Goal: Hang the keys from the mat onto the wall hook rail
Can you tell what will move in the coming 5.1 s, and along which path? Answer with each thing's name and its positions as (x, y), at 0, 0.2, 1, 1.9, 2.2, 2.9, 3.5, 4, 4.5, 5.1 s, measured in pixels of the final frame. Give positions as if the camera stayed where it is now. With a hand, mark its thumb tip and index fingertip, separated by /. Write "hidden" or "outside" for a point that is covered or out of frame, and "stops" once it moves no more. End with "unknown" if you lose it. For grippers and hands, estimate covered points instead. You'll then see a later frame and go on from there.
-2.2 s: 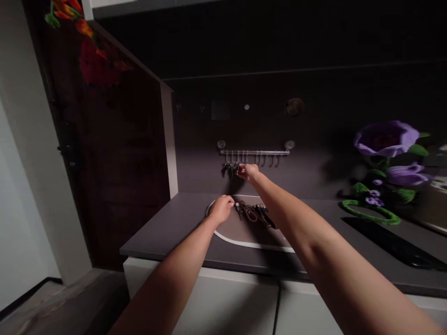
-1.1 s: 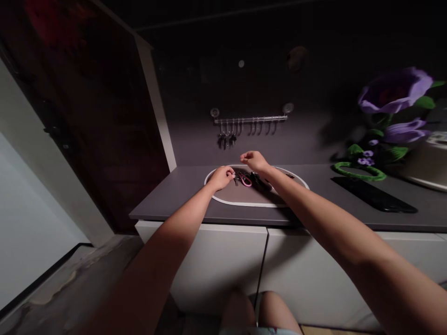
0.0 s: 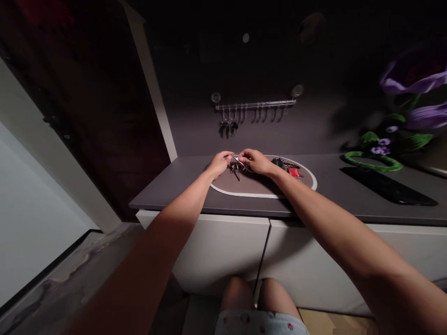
keys with pink loop strap: (238, 165) (238, 164) (235, 159) (237, 160) (239, 155) (240, 127) (239, 130) (244, 134) stops
left hand: (231, 157)/(235, 155) (236, 158)/(239, 157) (231, 148)/(230, 149) (234, 148)/(233, 148) (233, 146)/(233, 146) (236, 152)/(235, 156) (235, 152)/(234, 156) (236, 153)/(233, 157) (237, 154)/(234, 155) (239, 158)/(240, 158)
right hand: (239, 159)/(239, 160) (238, 156)/(237, 158) (240, 155)/(239, 153) (239, 150)/(239, 151) (241, 142)/(243, 145) (245, 117)/(244, 117) (244, 119)/(243, 120) (243, 122)/(242, 126) (247, 128)/(250, 127) (248, 155)/(247, 156)

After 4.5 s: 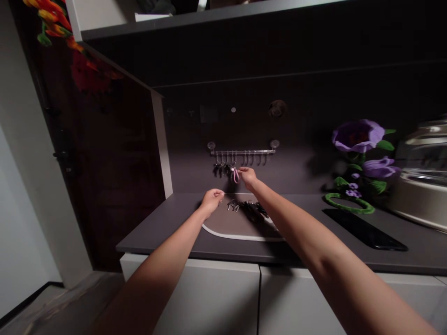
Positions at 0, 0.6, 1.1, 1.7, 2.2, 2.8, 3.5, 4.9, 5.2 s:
small silver key bunch: (234, 205) (234, 205) (233, 206) (233, 205) (232, 201) (234, 200) (238, 188) (236, 171) (236, 170)
left hand: (227, 194)/(224, 194) (229, 197)/(230, 197) (230, 201)/(232, 202) (230, 197)/(231, 198) (230, 193)/(230, 193) (232, 191)/(232, 191) (232, 194)/(234, 196) stops
right hand: (235, 171)/(237, 170) (237, 195)/(236, 195) (237, 203)/(234, 203) (237, 201)/(235, 200) (234, 196)/(234, 196) (234, 192)/(236, 193) (239, 181)/(242, 184) (237, 168)/(238, 166) (237, 168)/(237, 167)

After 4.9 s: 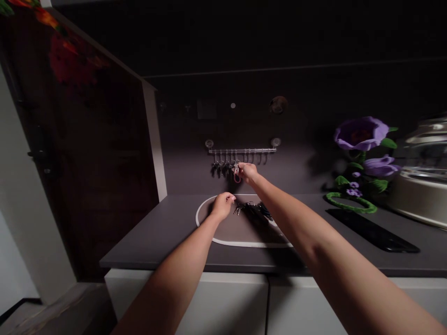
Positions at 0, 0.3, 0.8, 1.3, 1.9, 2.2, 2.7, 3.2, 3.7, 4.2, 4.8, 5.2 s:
keychain with tan tag: (250, 215) (250, 215) (250, 215) (250, 215) (250, 215) (250, 215) (246, 214) (242, 211) (237, 200) (236, 198) (243, 198) (247, 197)
left hand: (233, 198)/(236, 200) (234, 199)/(236, 200) (236, 203)/(238, 203) (241, 208)/(240, 207) (235, 209)/(237, 213) (235, 206)/(235, 211) (229, 198)/(230, 202) (229, 192)/(230, 197) (230, 191)/(230, 196) (227, 188)/(228, 196) (229, 188)/(228, 197) (239, 192)/(237, 199)
right hand: (237, 167)/(238, 165) (237, 168)/(237, 166) (241, 173)/(242, 172) (246, 196)/(243, 197) (245, 199)/(241, 199) (245, 199)/(241, 199) (244, 199)/(242, 198) (237, 199)/(237, 196) (243, 200)/(238, 196) (240, 198)/(235, 198) (242, 188)/(241, 190) (245, 186)/(244, 187)

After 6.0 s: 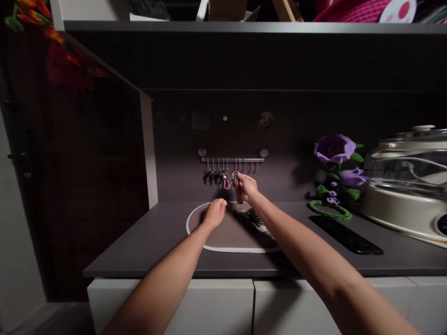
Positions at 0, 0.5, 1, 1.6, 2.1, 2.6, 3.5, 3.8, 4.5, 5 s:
left hand: (224, 202)/(228, 207) (225, 202)/(227, 208) (225, 203)/(227, 208) (224, 204)/(227, 210) (224, 207)/(226, 209) (230, 205)/(231, 206) (231, 213)/(232, 211) (234, 209)/(233, 208) (237, 197)/(234, 196) (237, 194)/(234, 193)
right hand: (236, 173)/(238, 175) (238, 166)/(240, 168) (237, 170)/(240, 171) (235, 170)/(237, 173) (239, 180)/(240, 176) (242, 189)/(243, 186) (243, 201)/(239, 201) (242, 201)/(239, 201) (239, 200)/(237, 199) (240, 198)/(239, 199)

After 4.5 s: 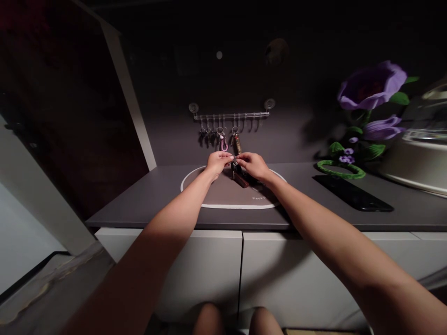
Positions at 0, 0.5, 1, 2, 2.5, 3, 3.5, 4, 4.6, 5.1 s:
black keys with brown leather fob: (238, 173) (237, 172) (238, 170) (241, 137) (238, 138) (238, 140) (238, 141) (241, 144) stops
left hand: (234, 157)/(232, 156) (235, 154)/(232, 153) (236, 149)/(235, 151) (233, 157)/(235, 164) (232, 157)/(234, 164) (233, 157)/(235, 164) (235, 159)/(236, 166) (238, 163)/(239, 167) (240, 167)/(241, 169) (239, 168)/(240, 170)
right hand: (237, 161)/(235, 160) (237, 157)/(237, 158) (239, 154)/(240, 156) (245, 129)/(246, 128) (243, 128)/(246, 126) (242, 132)/(242, 133) (241, 134)/(242, 134) (246, 139)/(248, 138) (259, 158)/(261, 159) (260, 180)/(265, 181)

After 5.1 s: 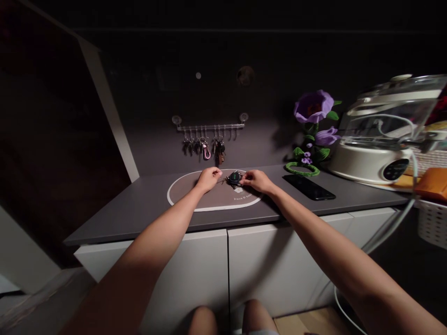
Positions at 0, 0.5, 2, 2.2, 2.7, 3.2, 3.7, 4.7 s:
keys with red tag and clip: (246, 183) (245, 184) (243, 178) (243, 178) (242, 177) (229, 172) (221, 170) (228, 176)
left hand: (221, 173)/(222, 175) (221, 173)/(221, 175) (221, 171)/(223, 172) (224, 172)/(226, 173) (230, 177)/(230, 178) (221, 165)/(221, 166) (215, 159)/(214, 160) (228, 166)/(226, 167)
right hand: (239, 183)/(244, 183) (240, 187)/(242, 186) (239, 164)/(240, 169) (240, 163)/(240, 167) (242, 160)/(242, 164) (246, 158)/(246, 163) (235, 168)/(235, 169) (231, 168)/(230, 169)

